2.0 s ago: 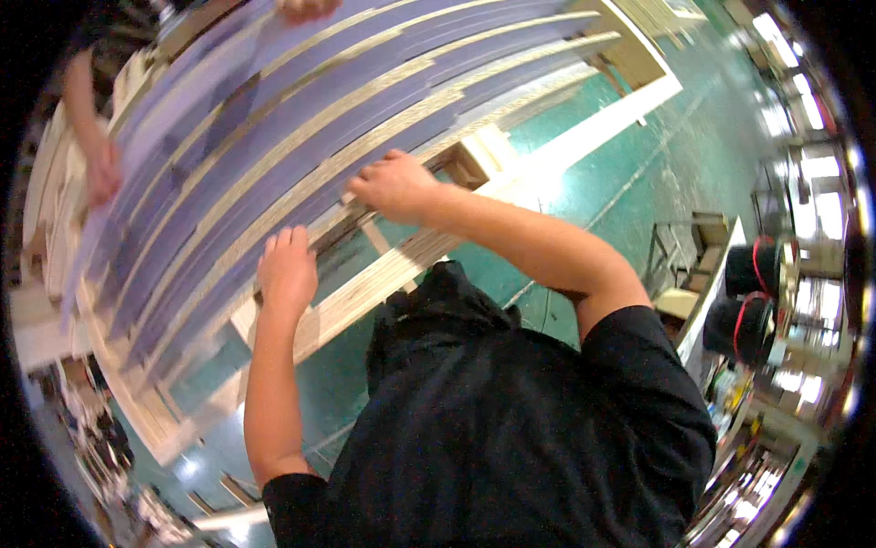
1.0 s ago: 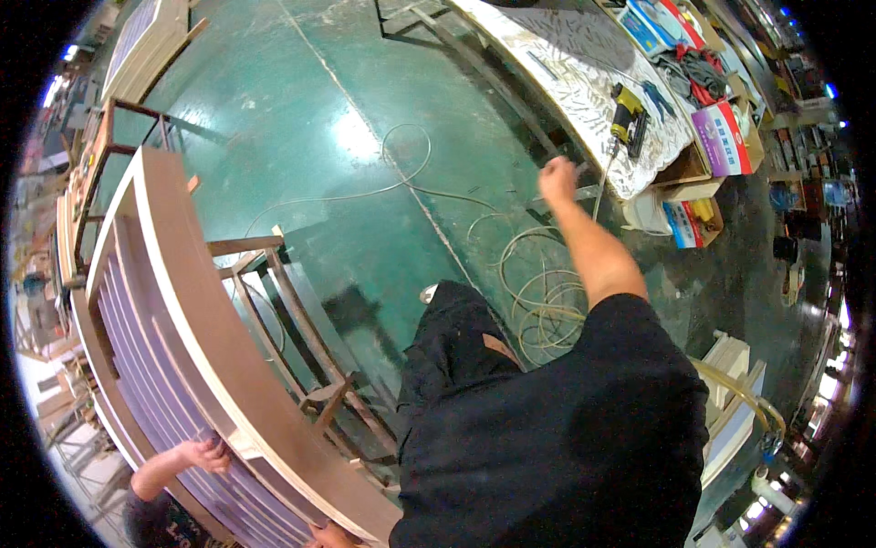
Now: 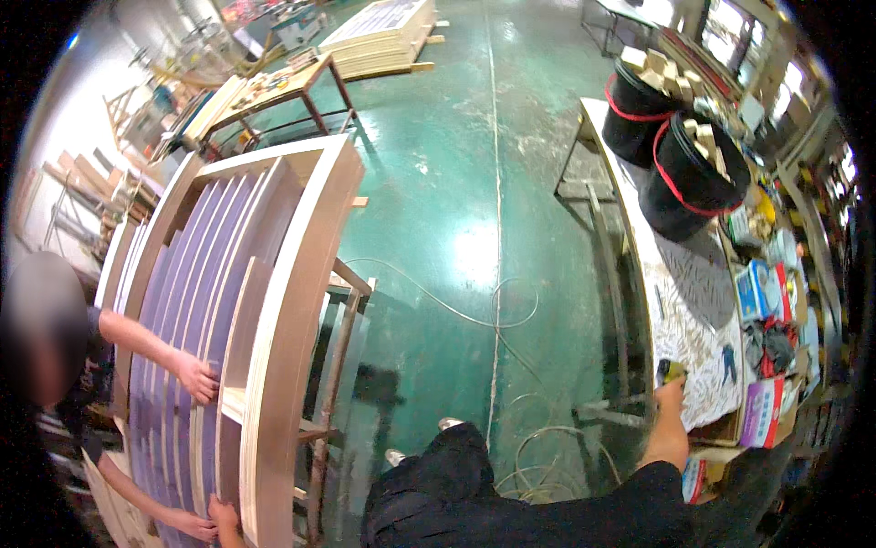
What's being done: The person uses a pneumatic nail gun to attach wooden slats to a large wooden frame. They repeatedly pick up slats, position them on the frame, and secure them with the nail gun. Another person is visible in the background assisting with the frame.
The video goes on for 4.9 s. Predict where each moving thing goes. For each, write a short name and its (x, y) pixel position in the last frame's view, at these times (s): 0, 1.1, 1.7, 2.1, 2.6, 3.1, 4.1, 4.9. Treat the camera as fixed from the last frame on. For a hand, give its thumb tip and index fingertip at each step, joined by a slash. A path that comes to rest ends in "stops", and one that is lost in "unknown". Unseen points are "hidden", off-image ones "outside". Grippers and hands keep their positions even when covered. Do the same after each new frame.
yellow and black pneumatic nail gun: (669, 374) (248, 494) (210, 543) (210, 543) (211, 541) (213, 534) (226, 378) (200, 384)
left hand: (228, 502)/(220, 497) outside/(227, 543) outside/(236, 536) (254, 545)/(235, 532) (254, 545)/(236, 532) outside/(233, 534) (243, 508)/(232, 498) (276, 454)/(235, 410)
right hand: (661, 391)/(685, 378) (286, 503)/(280, 490) (222, 535)/(215, 523) (221, 537)/(215, 524) (220, 533)/(216, 522) (224, 530)/(214, 510) (244, 374)/(236, 353) (223, 370)/(219, 367)

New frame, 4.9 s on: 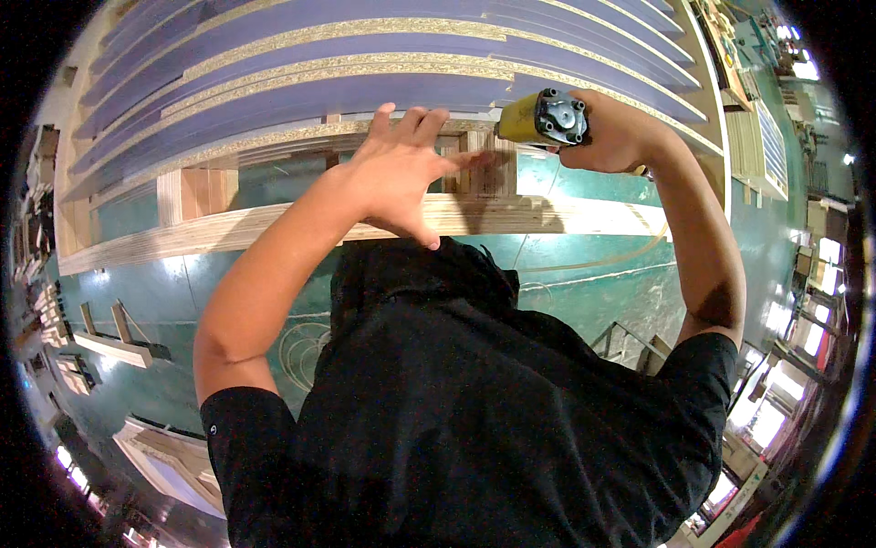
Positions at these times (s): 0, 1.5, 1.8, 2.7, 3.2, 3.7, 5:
yellow and black pneumatic nail gun: (545, 121) (549, 129) (549, 128) (602, 184) (600, 197) (506, 214) (178, 255)
left hand: (425, 239)/(471, 146) (431, 235)/(475, 160) (430, 235)/(477, 159) (432, 236)/(490, 157) (424, 192)/(440, 128) (208, 179)/(201, 149) (67, 218)/(63, 210)
right hand: (565, 160)/(550, 125) (570, 168)/(557, 123) (571, 169)/(556, 124) (610, 227)/(601, 198) (591, 221)/(592, 208) (493, 237)/(495, 204) (179, 276)/(179, 257)

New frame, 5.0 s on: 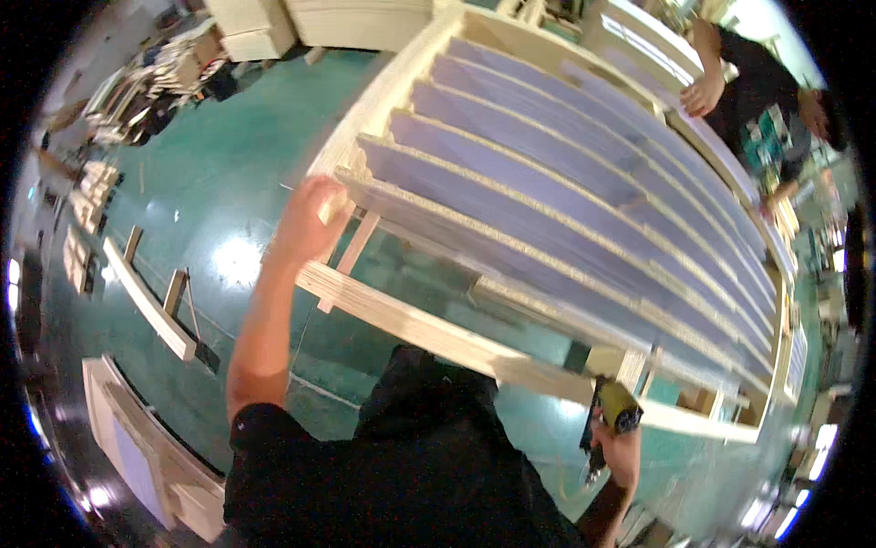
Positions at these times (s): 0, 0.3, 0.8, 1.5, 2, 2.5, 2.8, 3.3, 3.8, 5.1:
yellow and black pneumatic nail gun: (610, 411) (515, 452) (357, 463) (286, 396) (273, 340) (205, 266) (284, 210) (319, 203) (316, 196) (310, 200)
left hand: (349, 213)/(345, 193) (327, 190)/(337, 165) (329, 174)/(341, 162) (325, 194)/(345, 185) (310, 191)/(348, 183) (327, 184)/(360, 200) (329, 190)/(360, 201) (326, 190)/(355, 200) (324, 189)/(353, 198) (335, 161)/(380, 157)
right hand: (598, 425)/(603, 411) (493, 454)/(504, 449) (344, 453)/(352, 455) (275, 395)/(296, 399) (255, 347)/(275, 341) (186, 265)/(217, 263) (255, 216)/(294, 208) (290, 204)/(319, 202) (291, 198)/(320, 190) (283, 202)/(315, 198)

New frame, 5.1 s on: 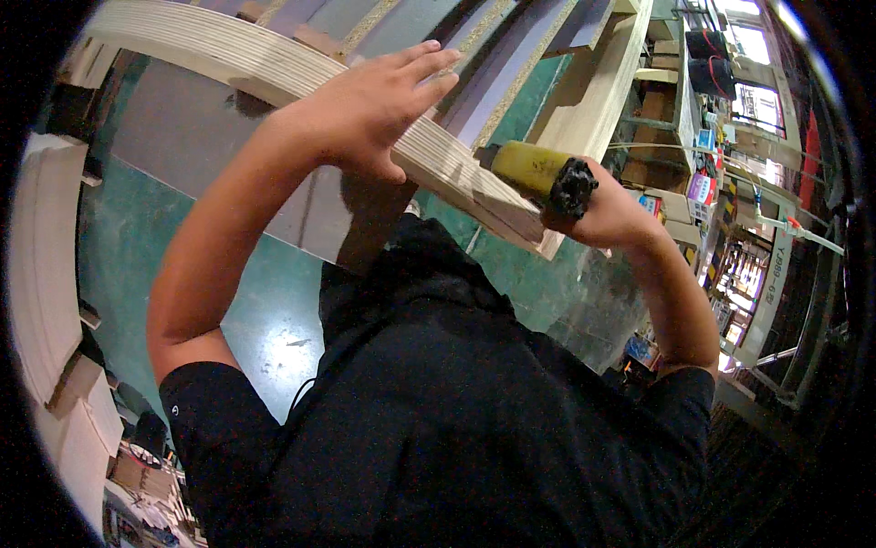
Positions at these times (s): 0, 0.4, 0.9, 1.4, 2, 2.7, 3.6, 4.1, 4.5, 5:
yellow and black pneumatic nail gun: (541, 178) (515, 135) (508, 145) (497, 146) (474, 151) (482, 150) (489, 131) stops
left hand: (392, 164)/(460, 78) (384, 151)/(444, 79) (386, 156)/(437, 84) (374, 29)/outside (352, 25)/outside (352, 29)/outside (359, 158)/(441, 72) (376, 154)/(443, 72) stops
right hand: (544, 217)/(524, 175) (520, 183)/(499, 142) (515, 193)/(501, 155) (496, 194)/(488, 149) (488, 188)/(478, 160) (489, 197)/(480, 161) (494, 176)/(476, 134) (491, 170)/(472, 132) stops

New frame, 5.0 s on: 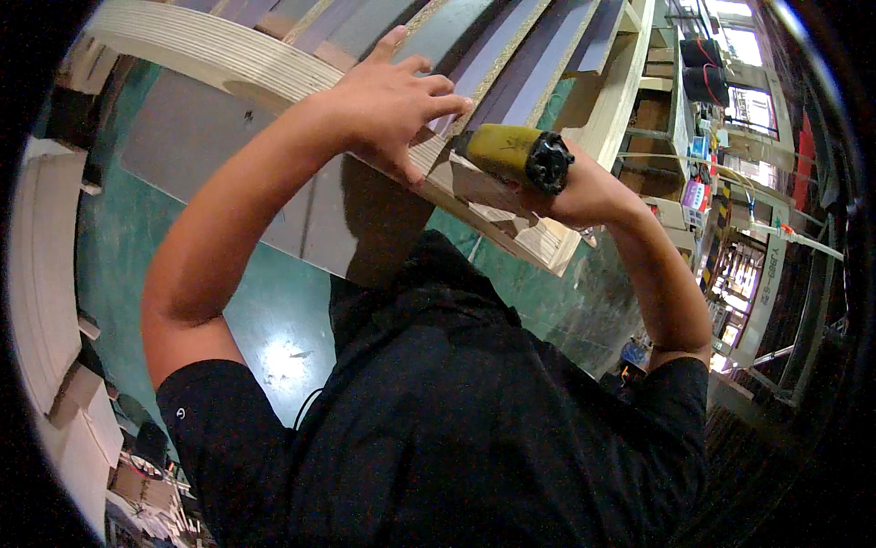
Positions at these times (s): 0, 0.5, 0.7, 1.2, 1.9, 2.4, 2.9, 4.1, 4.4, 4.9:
yellow and black pneumatic nail gun: (519, 158) (557, 244) (561, 290) (503, 313) (486, 315) (439, 316) (422, 304) (458, 245) (469, 172) (449, 92)
left hand: (407, 176)/(466, 101) (442, 113)/(460, 72) (412, 44)/(423, 78) (383, 176)/(437, 226) (384, 216)/(478, 290) (303, 164)/(330, 211) (351, 201)/(338, 179) (303, 126)/(351, 39) (311, 125)/(393, 44) (327, 128)/(400, 56)
right hand: (515, 197)/(497, 165) (556, 284)/(542, 235) (551, 322)/(545, 284) (499, 339)/(491, 314) (481, 340)/(476, 319) (427, 345)/(424, 313) (417, 334)/(411, 297) (434, 285)/(442, 237) (449, 225)/(453, 171) (445, 140)/(436, 108)

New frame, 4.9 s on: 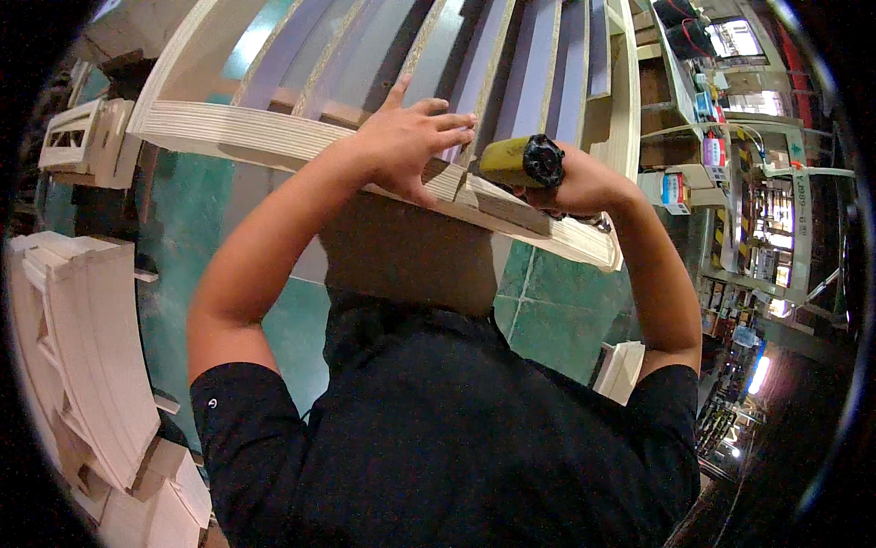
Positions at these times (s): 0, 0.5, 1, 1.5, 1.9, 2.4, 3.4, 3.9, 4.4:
yellow and black pneumatic nail gun: (520, 162) (516, 163) (513, 161) (516, 168) (521, 205) (518, 181) (507, 171) stops
left hand: (427, 201)/(468, 132) (429, 204)/(469, 134) (430, 202)/(470, 134) (430, 201)/(470, 133) (424, 200)/(467, 132) (422, 199)/(462, 131) (407, 201)/(449, 131) stops
right hand: (527, 200)/(512, 175) (528, 202)/(507, 174) (518, 200)/(498, 169) (526, 207)/(508, 179) (533, 241)/(523, 215) (522, 221)/(523, 205) (515, 212)/(513, 188) stops

